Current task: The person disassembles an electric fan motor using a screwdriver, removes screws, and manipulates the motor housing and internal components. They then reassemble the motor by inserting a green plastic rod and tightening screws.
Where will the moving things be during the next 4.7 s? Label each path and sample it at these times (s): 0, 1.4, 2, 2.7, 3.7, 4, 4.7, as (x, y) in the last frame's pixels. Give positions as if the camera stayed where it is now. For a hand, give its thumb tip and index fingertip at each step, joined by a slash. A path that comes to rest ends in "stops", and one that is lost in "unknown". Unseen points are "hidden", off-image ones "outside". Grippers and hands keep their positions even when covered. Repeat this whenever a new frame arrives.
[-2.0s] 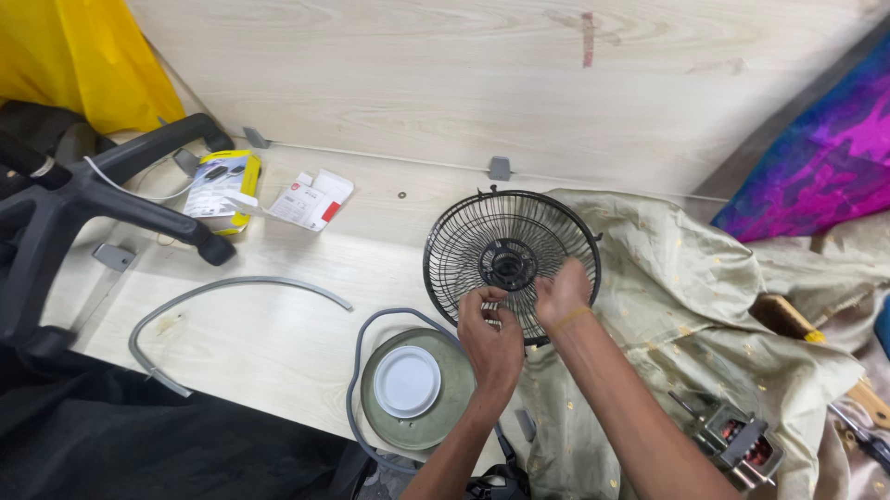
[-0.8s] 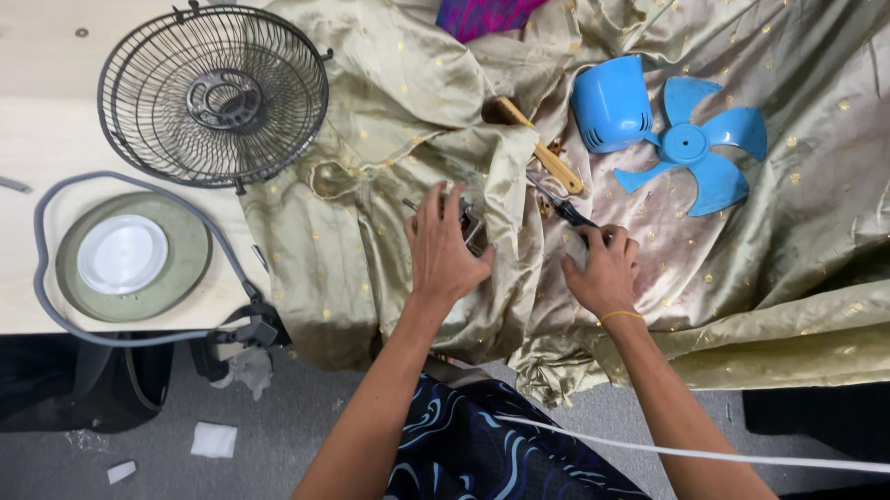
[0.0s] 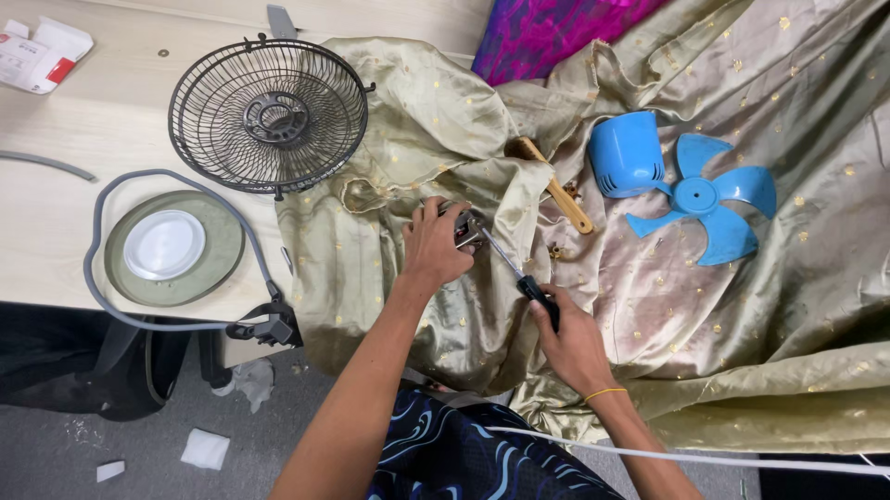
black-handled screwdriver: (526, 283) (508, 278) (497, 274) (493, 273) (501, 285) (507, 276) (508, 268)
left hand: (467, 253)/(464, 208) (473, 250)/(465, 205) (469, 247)/(462, 202) (460, 236)/(460, 190) (466, 249)/(459, 201) (479, 249)/(470, 198) (479, 244)/(476, 199)
right hand: (539, 304)/(548, 288) (534, 281)/(508, 287) (510, 287)/(517, 265) (493, 269)/(504, 255) (507, 304)/(512, 273) (513, 294)/(519, 267) (515, 294)/(521, 261)

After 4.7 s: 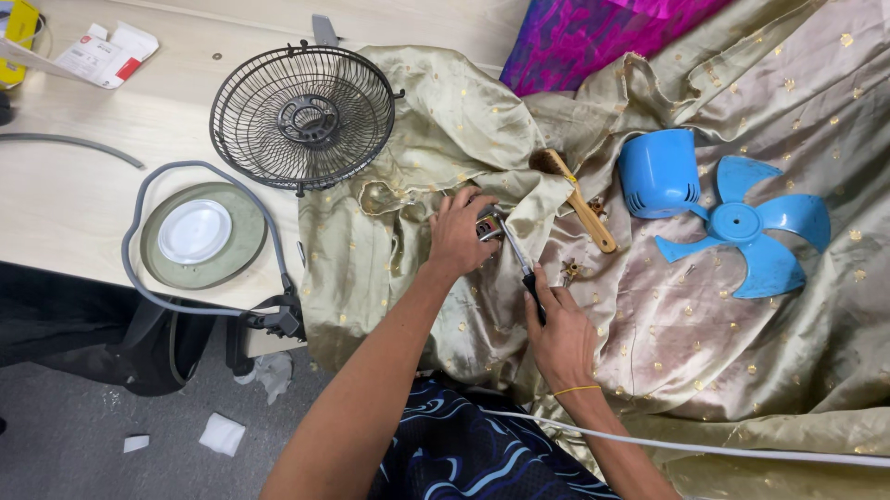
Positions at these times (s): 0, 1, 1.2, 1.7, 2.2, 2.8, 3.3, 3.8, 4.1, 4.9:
black-handled screwdriver: (527, 275) (526, 294) (527, 293) (530, 288) (532, 261) (535, 294) (531, 295) (532, 297) (529, 296) (533, 283)
left hand: (495, 248)/(494, 203) (482, 256)/(493, 218) stops
right hand: (529, 300)/(536, 267) (534, 305)/(524, 315) (535, 295)/(515, 307) (541, 291)/(530, 305) (539, 253)/(529, 275) (536, 300)/(540, 303) (537, 285)/(512, 305) (538, 287)/(517, 306) (526, 294)/(523, 307) (528, 283)/(539, 305)

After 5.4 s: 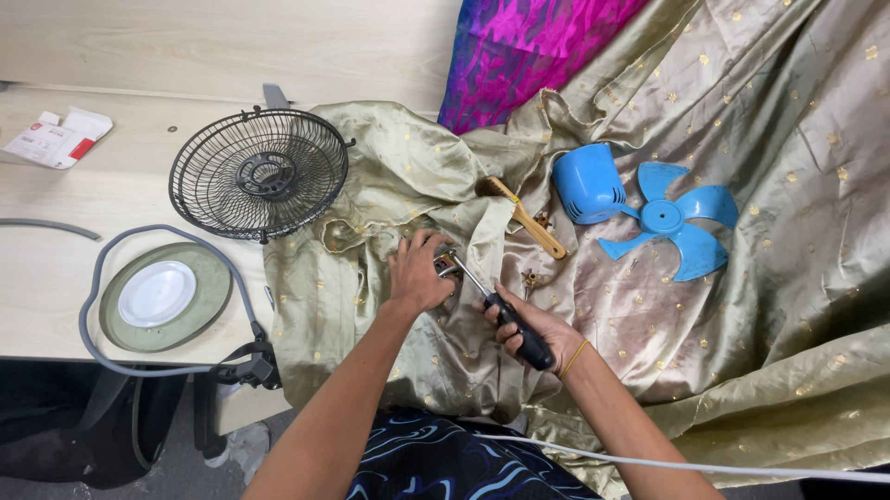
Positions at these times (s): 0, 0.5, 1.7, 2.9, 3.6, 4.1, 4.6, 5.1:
black-handled screwdriver: (495, 301) (485, 305) (493, 316) (483, 315) (490, 310) (484, 312) (492, 310) (487, 317)
right hand: (502, 283)/(479, 307) (476, 310)/(482, 323) (487, 331)/(495, 301) (477, 325)/(484, 304) (498, 301)/(477, 322) (493, 305)/(481, 331) (491, 318)/(501, 327) (491, 316)/(481, 334)

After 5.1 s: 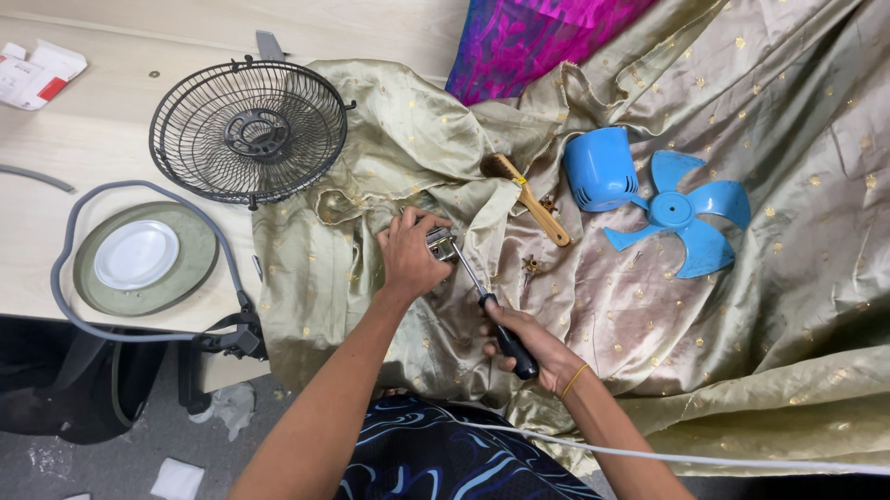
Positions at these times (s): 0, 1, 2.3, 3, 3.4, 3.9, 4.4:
metal fan motor: (439, 243) (437, 242) (425, 249) (376, 222) (369, 219) (341, 237) (345, 232)
black-handled screwdriver: (488, 301) (496, 308) (483, 310) (588, 292) (616, 307) (620, 323) (625, 333)
left hand: (439, 261)/(447, 229) (449, 271)/(437, 208) (443, 274)/(417, 218) (404, 242)/(356, 211) (394, 241)/(333, 196) (373, 258)/(298, 238) (366, 257)/(306, 225)
right hand: (494, 301)/(480, 318) (497, 295)/(477, 314) (488, 317)/(494, 300) (582, 317)/(594, 306) (616, 319)/(630, 311) (613, 340)/(633, 335) (617, 349)/(645, 345)

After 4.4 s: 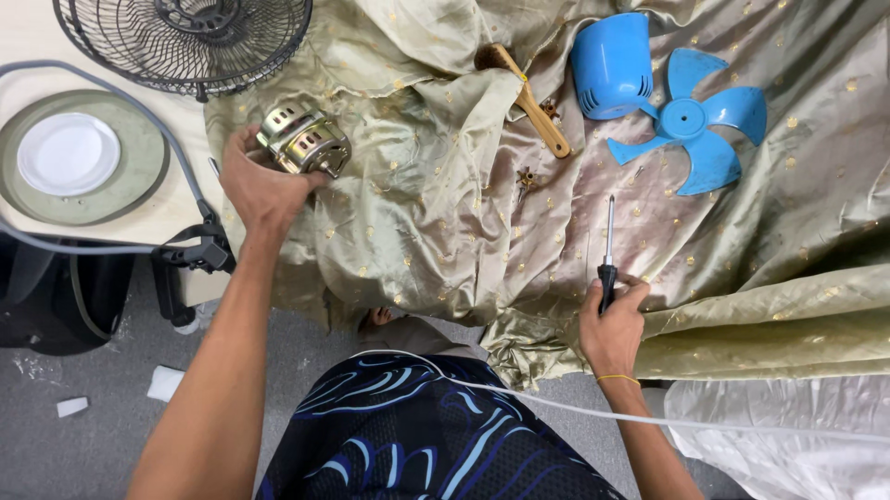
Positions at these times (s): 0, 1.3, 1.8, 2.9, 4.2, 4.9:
metal fan motor: (303, 139) (616, 219) (616, 224) (612, 190) (592, 207) (592, 207)
black-handled screwdriver: (608, 269) (612, 166) stops
wooden brush: (530, 101) (530, 101) (530, 101) (530, 101) (484, 120) (578, 81)
gold satin cloth: (556, 194) (537, 204) (533, 212) (530, 205) (521, 227) (536, 174)
left hand: (328, 170)/(256, 128) (327, 192)/(292, 145) (458, 225)/(456, 186) (407, 192)/(385, 140) (426, 105)/(444, 23) outside
right hand: (596, 282)/(626, 279) (587, 229)/(645, 219) (586, 230)/(651, 220) (594, 196)/(652, 158) (508, 149)/(531, 103) (589, 117)/(598, 96)

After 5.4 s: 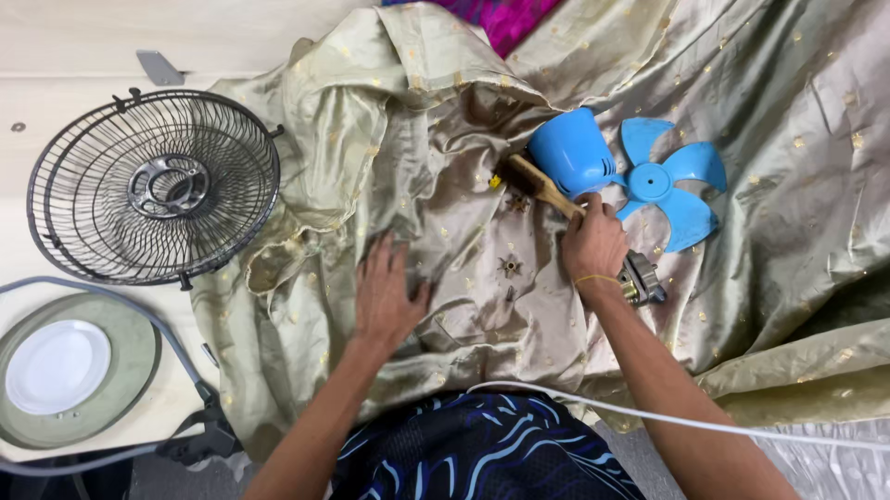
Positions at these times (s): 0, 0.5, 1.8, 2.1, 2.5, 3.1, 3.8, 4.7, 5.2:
wooden brush: (545, 189) (517, 197) stops
green plastic rod: hidden hidden hidden hidden hidden (286, 344) (231, 282) (401, 252) (383, 272)
gold satin cloth: (542, 271) (530, 270) (489, 301) (461, 298) (449, 310) (483, 290) (502, 299) (478, 303) (542, 289)
left hand: (426, 276)/(402, 234) (330, 315)/(306, 274) (379, 358)/(367, 324) (275, 415)/(231, 401) (314, 326)/(296, 303) (316, 353)/(275, 333) (241, 304)/(241, 306) (437, 279)/(394, 269) (402, 303)/(378, 287)
right hand: (575, 217)/(581, 202) (423, 291)/(413, 260) (341, 316)/(312, 296) (325, 347)/(296, 327) (309, 300)/(311, 303) (414, 196)/(409, 179) (352, 451)/(330, 401) (491, 264)/(495, 242) (553, 275)/(567, 241)

